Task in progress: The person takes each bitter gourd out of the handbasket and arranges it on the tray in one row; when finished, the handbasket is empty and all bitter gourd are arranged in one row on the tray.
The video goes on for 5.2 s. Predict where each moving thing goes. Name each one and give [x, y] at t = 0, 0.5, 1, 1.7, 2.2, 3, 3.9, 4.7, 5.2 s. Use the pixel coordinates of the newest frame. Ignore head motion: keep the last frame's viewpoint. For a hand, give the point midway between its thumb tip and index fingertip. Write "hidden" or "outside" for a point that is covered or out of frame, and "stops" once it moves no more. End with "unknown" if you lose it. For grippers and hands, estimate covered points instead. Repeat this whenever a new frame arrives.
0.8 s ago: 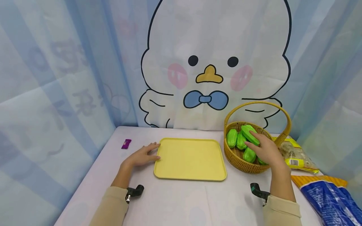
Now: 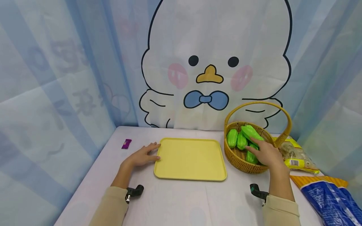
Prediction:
green bitter gourd: [252, 155] [248, 154] [245, 154] [247, 154] [247, 146] [241, 141] [204, 147] [192, 147] [183, 151]
right hand: [247, 141] [245, 145] [242, 147] [242, 149] [242, 140] [239, 137] [202, 147] [191, 148] [181, 151]

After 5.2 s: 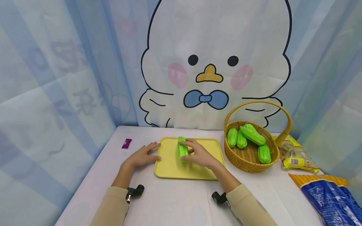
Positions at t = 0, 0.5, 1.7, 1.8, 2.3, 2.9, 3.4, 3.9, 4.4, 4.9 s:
green bitter gourd: [183, 150] [175, 151] [167, 155] stops
right hand: [181, 150] [173, 150] [166, 152] [166, 152] [167, 151] [181, 144] [202, 133] [226, 127] [243, 127] [247, 130]

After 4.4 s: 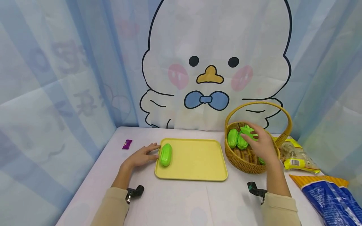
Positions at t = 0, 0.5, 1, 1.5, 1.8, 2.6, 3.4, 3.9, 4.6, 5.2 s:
green bitter gourd: [251, 133] [252, 134] [252, 134] [252, 135] [252, 135] [250, 132] [232, 141] [212, 143] [194, 148] [184, 154]
right hand: [244, 128] [247, 130] [248, 132] [248, 133] [247, 134] [245, 127] [228, 137] [210, 142] [193, 147] [183, 152]

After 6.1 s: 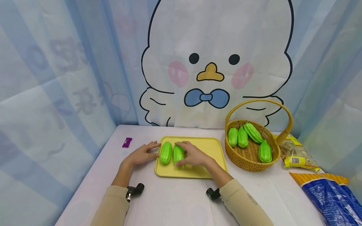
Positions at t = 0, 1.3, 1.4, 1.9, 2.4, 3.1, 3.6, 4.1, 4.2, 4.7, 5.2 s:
green bitter gourd: [265, 151] [265, 151] [265, 151] [265, 151] [265, 151] [265, 151] [265, 151] [265, 151] [265, 151] [259, 153] [256, 152]
right hand: [177, 153] [175, 152] [175, 152] [185, 142] [199, 138] [225, 135] [239, 136] [248, 140] [248, 140] [249, 142] [250, 146]

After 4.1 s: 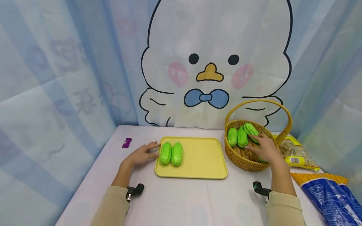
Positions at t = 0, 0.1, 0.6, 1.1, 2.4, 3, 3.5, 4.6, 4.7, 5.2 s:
green bitter gourd: [263, 158] [263, 158] [258, 153] [255, 152] [257, 148] [252, 136] [242, 135] [205, 146] [204, 147] [197, 150]
right hand: [247, 140] [248, 140] [249, 142] [250, 146] [251, 139] [248, 130] [239, 131] [203, 145] [202, 146] [195, 148]

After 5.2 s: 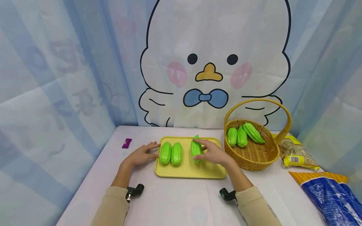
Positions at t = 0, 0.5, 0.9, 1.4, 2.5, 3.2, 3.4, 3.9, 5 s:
green bitter gourd: [196, 150] [190, 153] stops
right hand: [194, 148] [188, 150] [186, 150] [186, 151] [185, 151] [193, 139] [200, 138] [223, 129] [232, 129]

